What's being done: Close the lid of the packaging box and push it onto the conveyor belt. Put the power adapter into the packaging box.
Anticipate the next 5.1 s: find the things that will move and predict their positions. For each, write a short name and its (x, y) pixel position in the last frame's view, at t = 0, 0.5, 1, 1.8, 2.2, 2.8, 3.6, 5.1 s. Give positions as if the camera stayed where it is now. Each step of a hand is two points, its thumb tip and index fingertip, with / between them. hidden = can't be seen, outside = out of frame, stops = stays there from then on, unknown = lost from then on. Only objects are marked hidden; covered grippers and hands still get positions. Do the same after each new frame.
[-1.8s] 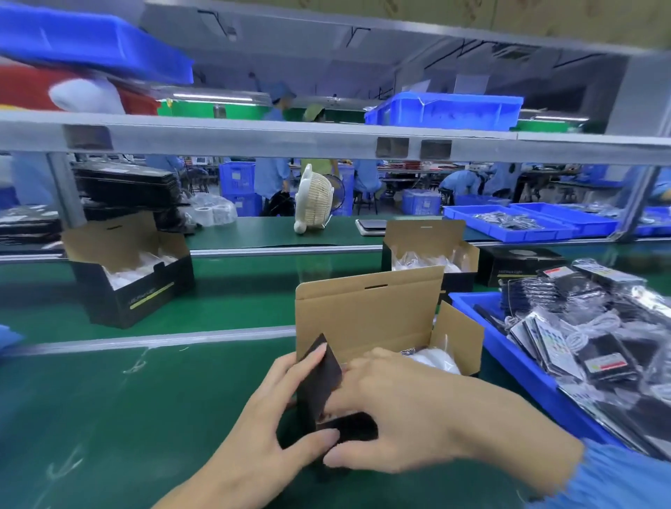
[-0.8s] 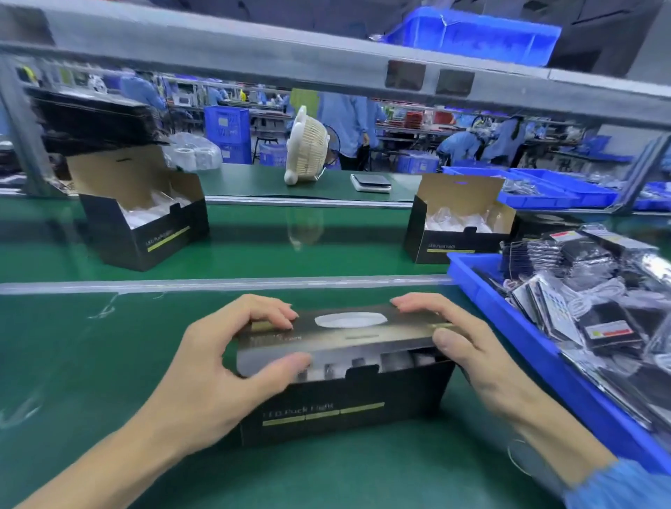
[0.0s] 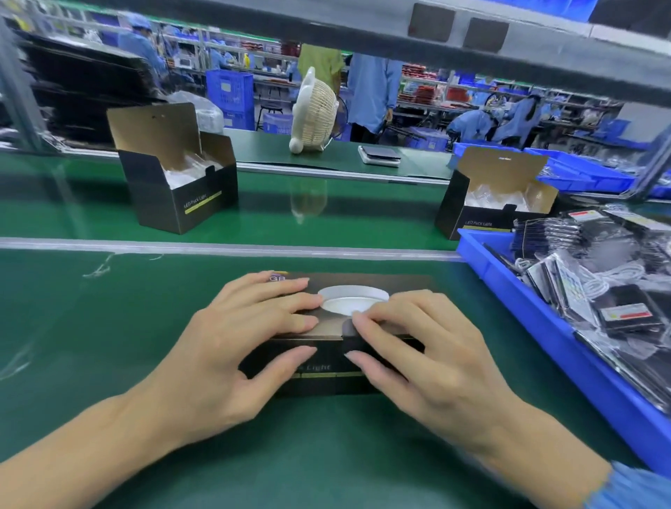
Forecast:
black LED puck light box: (335, 334) (339, 335) (533, 214) stops
black LED puck light box: (173, 172) (173, 172) (173, 172) (235, 239) (341, 290) (366, 290) (355, 286) hidden
bagged black remote control: hidden hidden hidden hidden (563, 284) (549, 152) (362, 212) (357, 306)
left hand: (309, 345)/(312, 323) (309, 343)/(311, 326) (257, 328)/(278, 293) (253, 273)/(156, 214) (282, 320)/(268, 238) (284, 321)/(289, 257) (289, 344)/(278, 260) unknown
right hand: (356, 336)/(363, 312) (357, 336)/(369, 315) (372, 249)/(368, 243) (247, 234)/(238, 218) (545, 318)/(540, 298) (514, 209)/(502, 154) (382, 217)/(361, 211) outside

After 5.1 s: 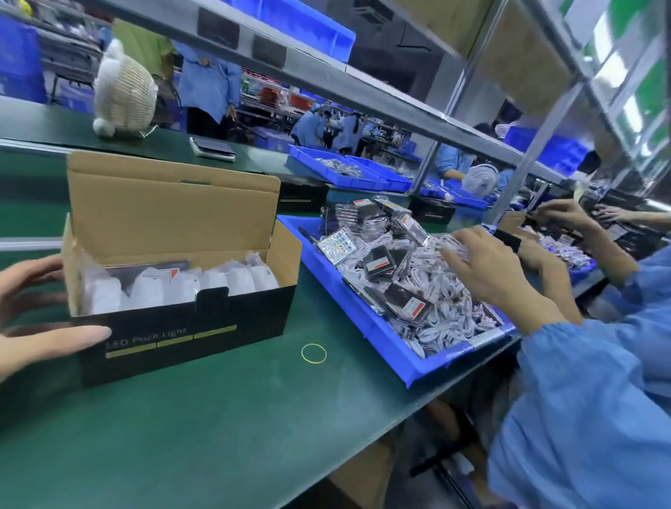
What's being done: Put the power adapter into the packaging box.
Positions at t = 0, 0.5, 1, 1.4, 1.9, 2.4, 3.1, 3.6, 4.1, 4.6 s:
black LED puck light box: hidden hidden (199, 281) (195, 276) (175, 271) (170, 270) (171, 269) (168, 268) (163, 257) (180, 266)
coiled white USB cable: (453, 250) (441, 279) (402, 222) (322, 203) (109, 267) (112, 258) (123, 268) (128, 264) (105, 283) hidden
right hand: (440, 251)/(451, 240) (431, 295)/(447, 271) (388, 236)/(399, 224) (310, 217)/(305, 184) (85, 298)/(84, 258) (102, 263)/(70, 235) (97, 301)/(112, 257) (103, 293)/(103, 260) (80, 331)/(100, 328) (264, 223)/(292, 186)

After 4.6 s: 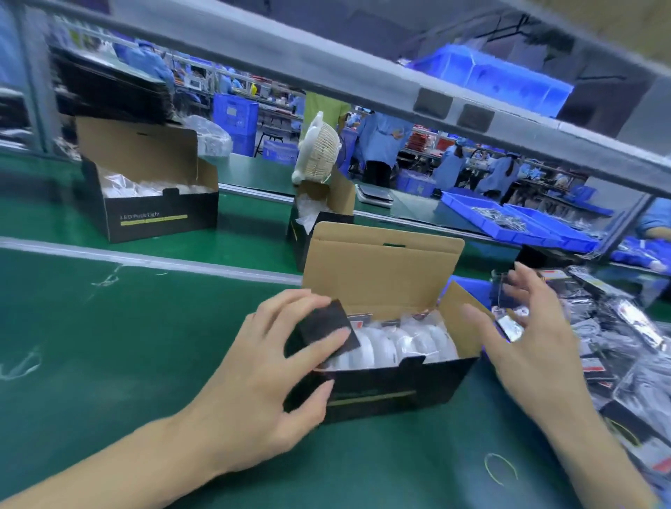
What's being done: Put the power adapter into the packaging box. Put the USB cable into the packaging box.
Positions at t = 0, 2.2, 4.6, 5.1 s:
black LED puck light box: (383, 336) (356, 366) (420, 237) (420, 237)
black LED puck light box: (150, 186) (150, 186) hidden (334, 325)
left hand: (328, 380)/(340, 331) (317, 369)/(323, 360) unknown
right hand: (465, 303)/(498, 263) (369, 371)/(378, 372) unknown

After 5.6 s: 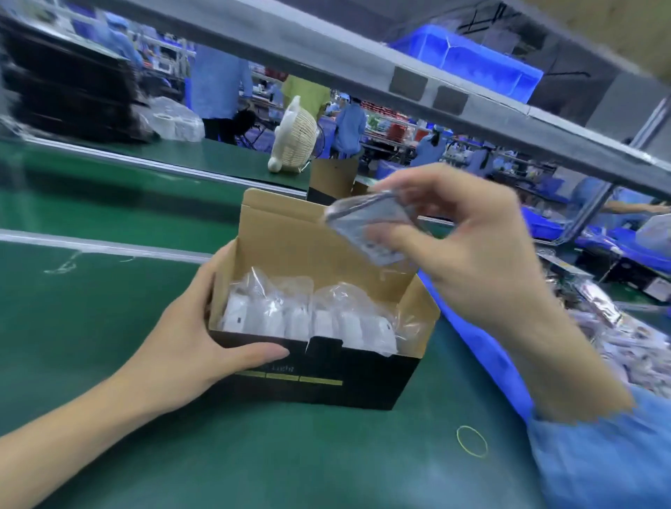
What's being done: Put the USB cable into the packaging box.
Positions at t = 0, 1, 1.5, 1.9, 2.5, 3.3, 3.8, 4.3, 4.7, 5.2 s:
black LED puck light box: (320, 315) (317, 312) (344, 321) (359, 333) (349, 337) (344, 323) (346, 326) (341, 322) (337, 317) (340, 315)
bagged remote control with colored buttons: (372, 226) (312, 307) stops
coiled white USB cable: hidden hidden hidden (623, 346) (613, 285) (292, 315) (303, 319) (292, 308) (277, 307) hidden
left hand: (287, 361)/(250, 241) (279, 373)/(244, 246) (274, 375)/(251, 262) (297, 387)/(269, 259) (273, 340)/(268, 260) (292, 384)/(275, 263) (296, 384)/(280, 264) (296, 381)/(275, 261) (294, 369)/(274, 259) (291, 368)/(271, 260)
right hand: (365, 232)/(371, 189) (363, 282)/(346, 284) (557, 355)/(560, 330) (601, 363)/(608, 349) (627, 279)/(630, 278) (261, 330)/(271, 306) (268, 347)/(278, 318) (271, 313)/(276, 298) (265, 341)/(270, 327) (243, 377)/(258, 360)

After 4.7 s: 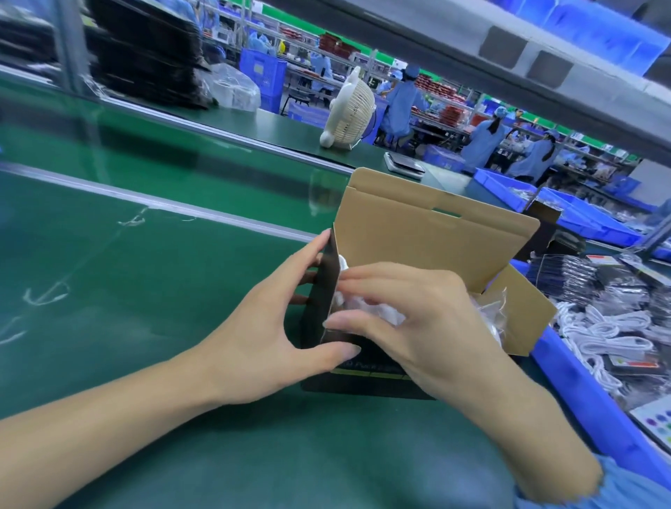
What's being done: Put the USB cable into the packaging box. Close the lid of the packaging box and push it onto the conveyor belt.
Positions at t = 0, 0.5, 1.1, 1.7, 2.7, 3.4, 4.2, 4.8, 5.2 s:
black LED puck light box: (419, 299) (426, 295) (418, 308) (400, 315) (388, 351) (378, 349) (374, 323) (378, 317) (358, 221)
left hand: (355, 348)/(341, 231) (349, 346)/(336, 232) (356, 337)/(360, 303) (351, 306)/(362, 304) (349, 305)/(354, 285) (357, 337)/(367, 318) (356, 310)/(361, 299) (349, 309)/(357, 301) (257, 292)/(305, 265)
right hand: (331, 315)/(334, 301) (310, 349)/(317, 334) (512, 313)/(515, 284) (523, 346)/(525, 318) (486, 351)/(475, 323) (395, 348)/(405, 332) (403, 329)/(395, 302) (399, 309)/(410, 299) (394, 239)/(390, 232)

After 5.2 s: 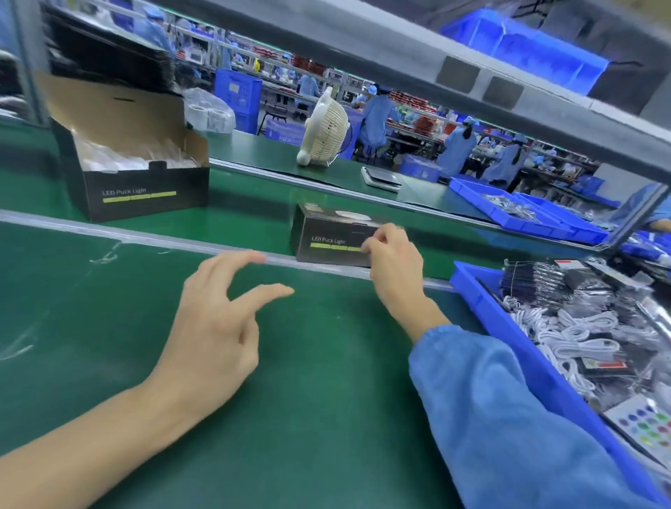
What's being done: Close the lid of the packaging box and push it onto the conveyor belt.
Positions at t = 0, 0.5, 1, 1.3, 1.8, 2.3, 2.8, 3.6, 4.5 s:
black LED puck light box: (338, 237) (381, 211) stops
black LED puck light box: (131, 155) (131, 155) (201, 153) (408, 224) outside (643, 371) hidden hidden (401, 306)
bagged black remote control: hidden hidden hidden hidden hidden (617, 351) (627, 377) (318, 272) (322, 279)
left hand: (235, 323)/(282, 293) (287, 331)/(290, 315) (225, 276)/(185, 210) (290, 303)/(211, 195) (331, 377)/(290, 240) (328, 378)/(294, 241) (337, 380)/(297, 232) (325, 378)/(290, 235) (331, 379)/(285, 236)
right hand: (372, 256)/(367, 249) (252, 230)/(242, 212) (202, 203)/(198, 195) (293, 287)/(280, 276) (563, 332)/(578, 315) (596, 361)/(597, 342) (629, 373)/(618, 348) (320, 273)/(307, 251) (316, 276)/(317, 254)

